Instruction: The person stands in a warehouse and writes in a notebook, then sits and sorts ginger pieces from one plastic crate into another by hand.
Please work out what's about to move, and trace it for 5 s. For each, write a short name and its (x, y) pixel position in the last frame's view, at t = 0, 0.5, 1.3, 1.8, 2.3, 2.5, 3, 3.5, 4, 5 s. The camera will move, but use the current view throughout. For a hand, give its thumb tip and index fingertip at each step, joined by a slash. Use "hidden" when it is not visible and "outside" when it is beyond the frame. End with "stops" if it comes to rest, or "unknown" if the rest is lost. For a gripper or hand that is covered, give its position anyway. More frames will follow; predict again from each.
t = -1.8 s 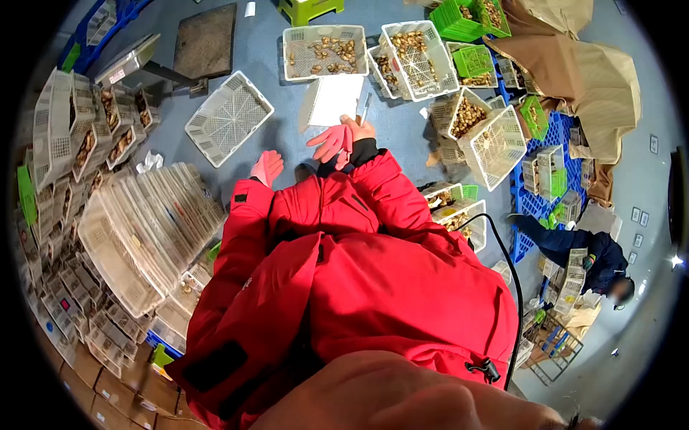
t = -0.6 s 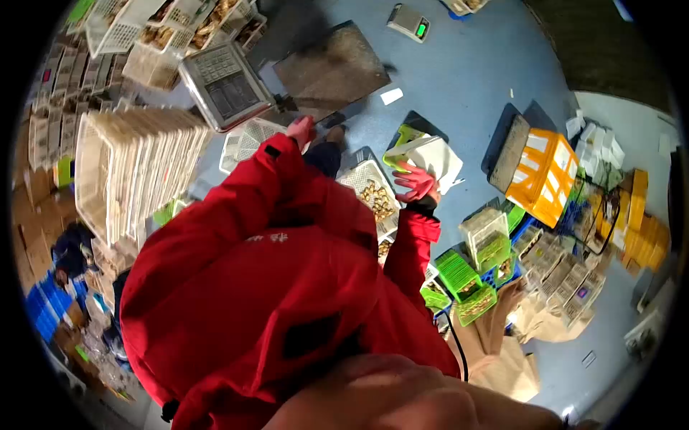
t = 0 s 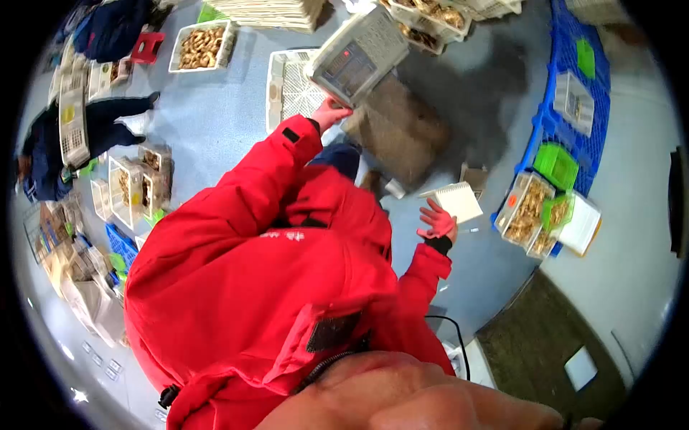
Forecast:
spiral notebook: (456, 202) (455, 164) (479, 138) outside outside outside outside outside outside (154, 50)
pen: (468, 231) (473, 190) (508, 95) (521, 23) outside outside outside outside outside (158, 1)
pink work glove: (436, 219) (440, 192) (474, 172) (477, 42) outside outside outside outside outside (186, 40)
left hand: (350, 111)/(346, 99) (352, 94)/(357, 92) (414, 56)/(414, 57) (313, 88)/(321, 89) (269, 87)/(277, 87) (272, 67)/(280, 69) (278, 55)/(285, 55) (277, 79)/(286, 79) (270, 105)/(276, 102) (238, 165)/(242, 159)
right hand: (455, 209)/(430, 204) (462, 178)/(431, 179) (493, 157)/(462, 160) (489, 12)/(459, 40) outside outside outside outside outside (163, 37)/(186, 50)

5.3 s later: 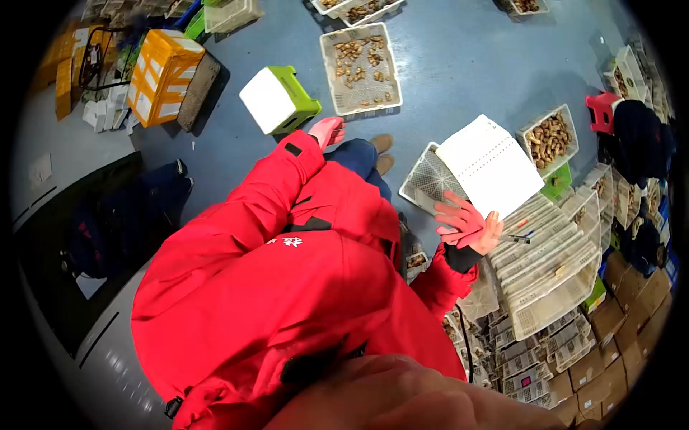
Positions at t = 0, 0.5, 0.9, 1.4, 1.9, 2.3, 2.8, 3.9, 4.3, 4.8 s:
spiral notebook: (489, 169) (367, 50) outside (195, 15) (133, 57) (82, 148) (81, 192) (77, 122) (81, 85) (104, 55)
pen: (517, 238) (435, 118) outside (262, 7) (185, 21) (98, 112) (84, 160) (82, 109) (88, 75) (111, 44)
pink work glove: (460, 219) (378, 134) (264, 41) (240, 65) (184, 76) (108, 146) hidden (86, 120) (90, 85) (113, 54)
left hand: (337, 116)/(342, 118) (296, 77)/(306, 79) (256, 39)/(268, 42) (205, 7)/(216, 0) unknown
right hand: (495, 206)/(460, 204) (398, 94)/(363, 108) outside/(249, 22) (241, 28)/(242, 30) (175, 41)/(178, 46) (100, 128)/(101, 131) (86, 171)/(88, 173) (83, 115)/(83, 117) (88, 79)/(89, 80) (110, 51)/(113, 49)

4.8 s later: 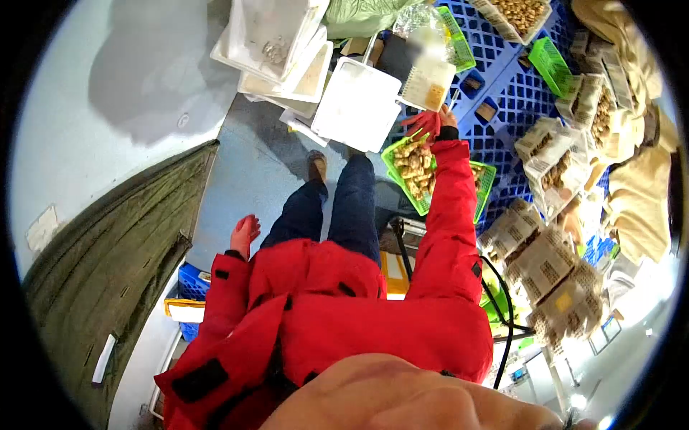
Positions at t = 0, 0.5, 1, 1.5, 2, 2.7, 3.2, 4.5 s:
spiral notebook: (427, 84) (403, 64) (396, 72) (396, 72) (396, 72) (396, 72) (396, 72) hidden
pen: (453, 100) hidden hidden hidden hidden (311, 283) (269, 371) hidden
pink work glove: (422, 124) (404, 102) (407, 63) (388, 58) (388, 58) (388, 58) (388, 58) hidden
left hand: (248, 218)/(252, 216) (272, 211)/(274, 214) (279, 197)/(282, 198) (277, 194)/(281, 195) (282, 161)/(290, 159) (316, 166)/(329, 163) (352, 304)/(355, 297) (336, 370)/(335, 366)
right hand: (434, 105)/(434, 103) (410, 83)/(414, 88) (420, 48)/(417, 49) (411, 51)/(410, 59) (406, 90)/(401, 91) (300, 307)/(313, 279) (255, 376)/(252, 366) (285, 389)/(287, 384)

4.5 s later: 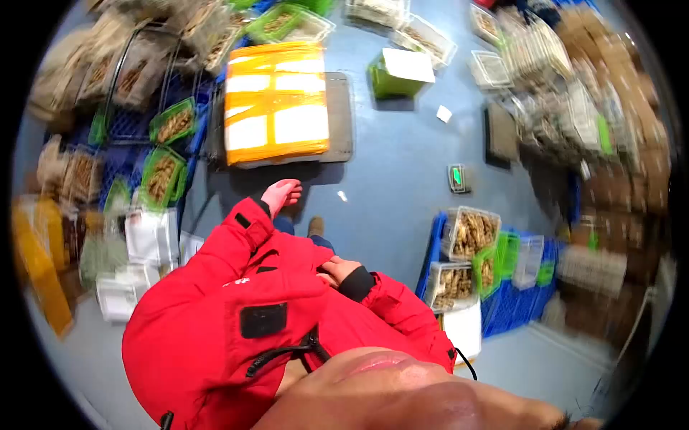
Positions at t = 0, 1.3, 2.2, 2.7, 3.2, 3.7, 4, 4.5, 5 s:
pen: hidden (118, 254) (119, 268) (119, 276) (123, 291) hidden hidden hidden hidden
left hand: (293, 182)/(298, 182) (116, 275)/(126, 259) (116, 281)/(130, 290) (117, 289)/(132, 300) (120, 295)/(133, 305) (119, 315)/(123, 307) (110, 297)/(114, 289) (104, 275)/(108, 270) (134, 275)/(138, 270)
right hand: (319, 276)/(323, 268) (109, 231)/(111, 234) (123, 254)/(117, 256) (120, 258)/(115, 262) (124, 281)/(119, 283) (151, 295)/(154, 287) (137, 269)/(137, 263) (93, 251)/(100, 253) (138, 217)/(145, 216)

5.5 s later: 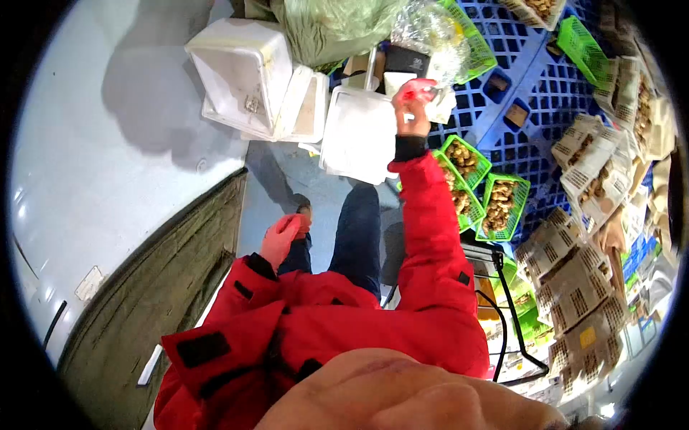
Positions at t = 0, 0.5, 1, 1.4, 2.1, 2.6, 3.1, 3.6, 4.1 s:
pink work glove: (416, 92) (310, 267) (301, 333) (350, 383) (363, 413) (364, 409) (383, 411) (399, 419) (411, 419)
left hand: (295, 220)/(304, 219) (311, 271)/(322, 278) (302, 346)/(303, 345) (342, 396)/(339, 388) (361, 414)/(361, 409) (362, 416)/(362, 412) (369, 416)/(370, 413) (386, 422)/(387, 419) (402, 420)/(403, 418)
right hand: (397, 106)/(403, 104) (319, 273)/(325, 262) (359, 364)/(355, 356) (351, 394)/(348, 389) (357, 419)/(358, 421) (358, 411)/(360, 412) (387, 410)/(393, 411) (402, 422)/(409, 420) (412, 425)/(420, 421)

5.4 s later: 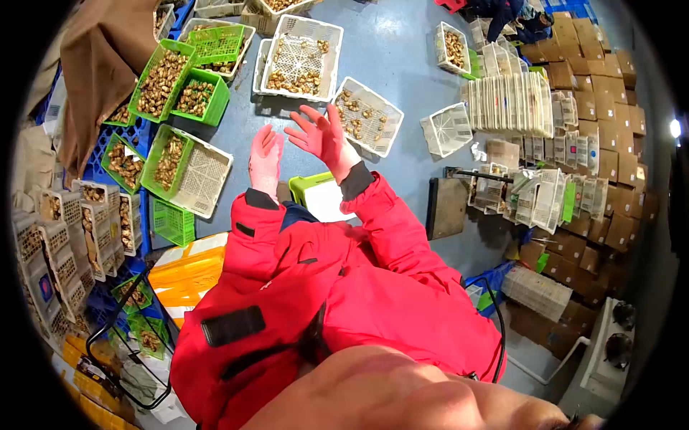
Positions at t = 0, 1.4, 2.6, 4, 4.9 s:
left hand: (278, 136)/(268, 127) (274, 165)/(269, 168) (249, 118)/(250, 119) (280, 58)/(281, 58) (289, 54)/(297, 54)
right hand: (334, 108)/(302, 110) (309, 70)/(306, 70) (320, 69)/(317, 59) (300, 73)/(295, 66) (297, 59)/(295, 49)

